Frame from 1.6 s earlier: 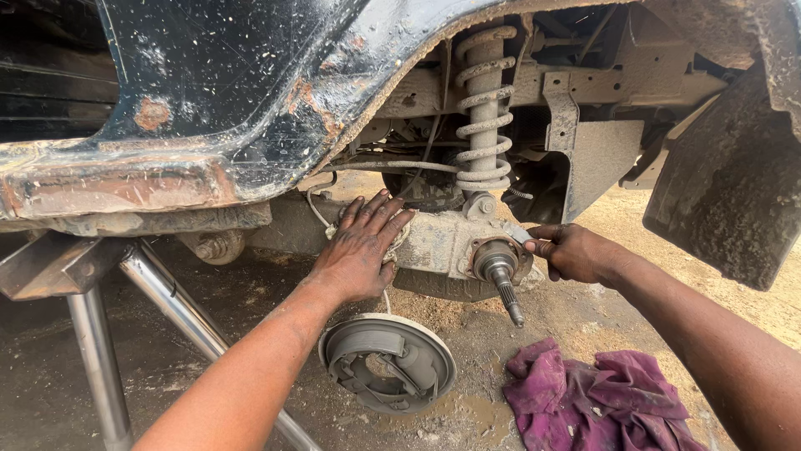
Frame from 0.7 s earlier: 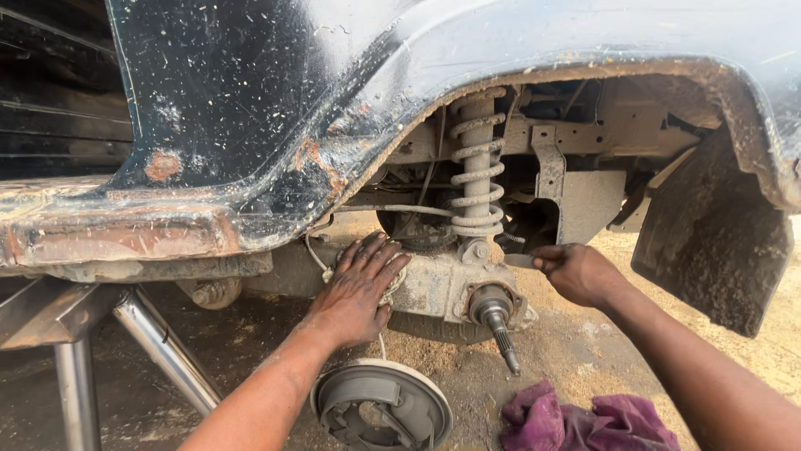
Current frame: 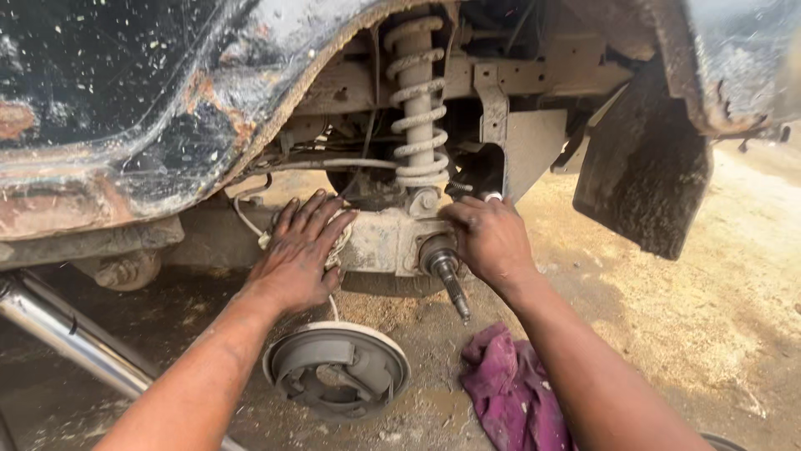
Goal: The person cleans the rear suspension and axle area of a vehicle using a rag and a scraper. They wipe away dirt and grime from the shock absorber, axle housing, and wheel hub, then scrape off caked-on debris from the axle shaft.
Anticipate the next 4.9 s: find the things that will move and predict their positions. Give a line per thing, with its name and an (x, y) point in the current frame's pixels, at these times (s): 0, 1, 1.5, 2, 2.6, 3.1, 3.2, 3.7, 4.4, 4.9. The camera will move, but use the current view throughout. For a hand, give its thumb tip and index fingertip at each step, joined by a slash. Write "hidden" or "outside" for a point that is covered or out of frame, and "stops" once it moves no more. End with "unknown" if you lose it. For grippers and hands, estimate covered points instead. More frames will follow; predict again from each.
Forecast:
flat metal scraper: (492, 198) (477, 226) (470, 230) (487, 273) (493, 254) (491, 274) (491, 267) (482, 257) (489, 261) (480, 240)
right hand: (470, 230)/(459, 216) (485, 234)/(485, 228) (491, 249)/(482, 238) (497, 272)/(496, 265) (498, 264)/(504, 256) (489, 269)/(497, 266) (491, 265)/(497, 266) (491, 263)/(496, 267) (486, 267)/(490, 270) (493, 246)/(498, 232)

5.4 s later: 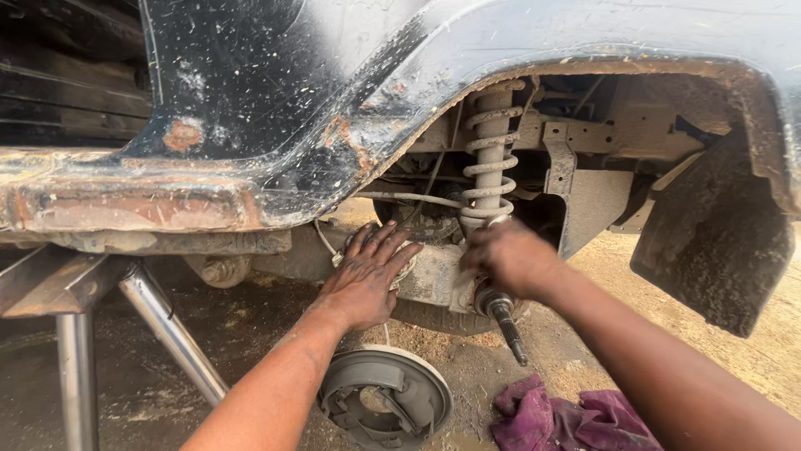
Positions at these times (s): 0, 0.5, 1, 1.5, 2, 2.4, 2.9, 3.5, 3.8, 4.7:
flat metal scraper: (497, 222) (486, 227) (453, 218) (481, 229) (481, 225) (471, 231) hidden hidden hidden hidden
right hand: (477, 272)/(462, 266) (476, 267)/(458, 261) (452, 273)/(439, 283) (489, 236)/(484, 213) (490, 231)/(483, 225) (483, 237)/(479, 240) (464, 236)/(453, 231) (441, 235)/(439, 232) (447, 230)/(438, 228) (452, 241)/(446, 242)

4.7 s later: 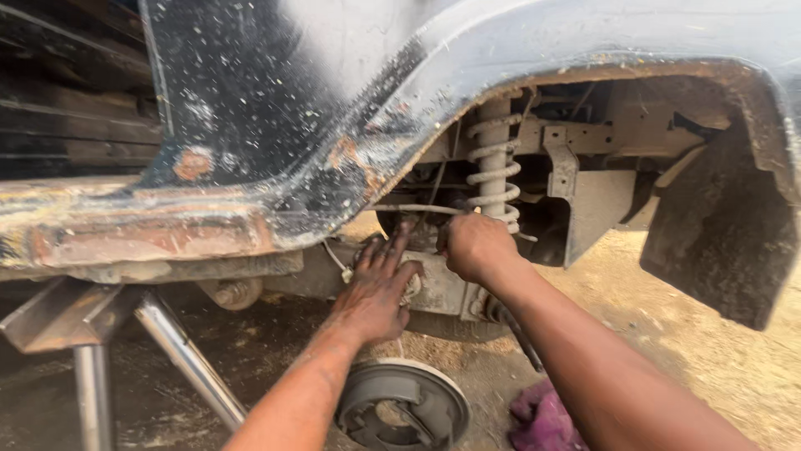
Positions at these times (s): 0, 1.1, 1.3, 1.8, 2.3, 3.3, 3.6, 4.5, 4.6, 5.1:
flat metal scraper: hidden hidden hidden (416, 260) hidden hidden (451, 332) (521, 266) stops
left hand: (404, 315)/(419, 267) (401, 315)/(415, 270) (401, 316)/(416, 274) (394, 315)/(406, 277) (397, 317)/(410, 275) stops
right hand: (456, 250)/(451, 251) (460, 246)/(460, 246) (450, 251)/(441, 243) (438, 261)/(432, 254) (442, 255)/(451, 257) (440, 306)/(456, 263) (459, 357)/(465, 315) (526, 263)/(521, 255) (537, 256)/(532, 247) (530, 260)/(532, 258)

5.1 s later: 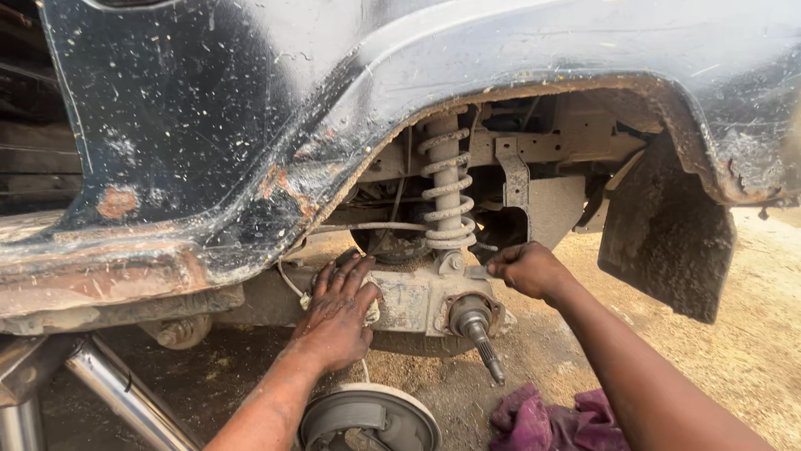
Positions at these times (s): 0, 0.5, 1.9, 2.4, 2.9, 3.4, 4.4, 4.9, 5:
flat metal scraper: (479, 272) (475, 279) (468, 261) (454, 266) (456, 264) (492, 287) (476, 260) (491, 271) (507, 257)
right hand: (487, 266)/(490, 264) (493, 279)/(497, 274) (448, 300)/(430, 290) (443, 301)/(422, 296) (457, 297)/(441, 290) (502, 288)/(495, 277) (468, 287)/(446, 271) (489, 280)/(475, 269) (484, 282)/(468, 270)

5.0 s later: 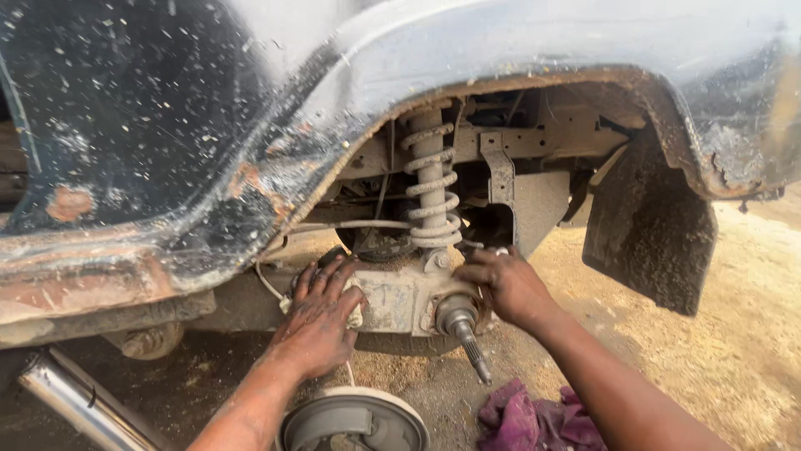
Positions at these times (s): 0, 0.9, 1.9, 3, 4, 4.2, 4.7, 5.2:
flat metal scraper: (498, 253) hidden hidden hidden hidden outside outside hidden
purple rag: (536, 420) (536, 420) (504, 347) (542, 333) (532, 355) (487, 372) (523, 379) (525, 327)
left hand: (347, 336)/(361, 295) (354, 328)/(363, 291) (356, 332)/(363, 294) (348, 328)/(358, 298) (352, 323)/(359, 290) stops
right hand: (476, 279)/(459, 267) (540, 444)/(552, 438) (471, 293)/(471, 290) (519, 234)/(498, 236) (462, 254)/(456, 256) (449, 259)/(451, 259) (453, 251)/(450, 251) (460, 258)/(454, 240)

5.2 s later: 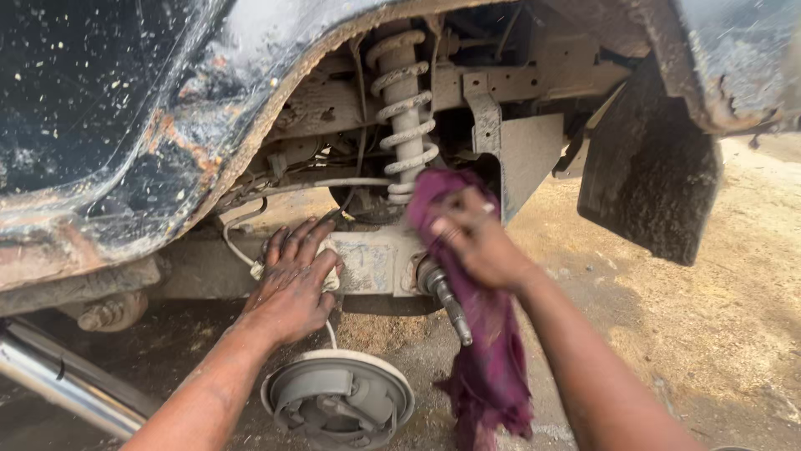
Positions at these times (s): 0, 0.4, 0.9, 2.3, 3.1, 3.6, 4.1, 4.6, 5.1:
purple rag: (478, 307) (477, 343) (492, 370) (501, 340) (470, 302) (444, 334) outside outside (338, 318)
dirty cream cloth: (330, 276) (328, 284) (325, 277) (330, 283) (334, 289) (334, 292) (400, 429) (439, 376) hidden
left hand: (323, 299)/(335, 269) (324, 303)/(331, 269) (319, 297)/(331, 268) (333, 304)/(339, 275) (330, 313)/(338, 274) (324, 308)/(341, 285) (410, 414)/(397, 385) outside/(391, 394) (358, 242)/(358, 231)
right hand: (439, 229)/(434, 211) (499, 292)/(504, 279) (492, 343)/(485, 325) (477, 240)/(474, 215) (438, 255)/(436, 238) (443, 258)/(442, 254) outside (464, 353)/(437, 348) (510, 336)/(505, 327)

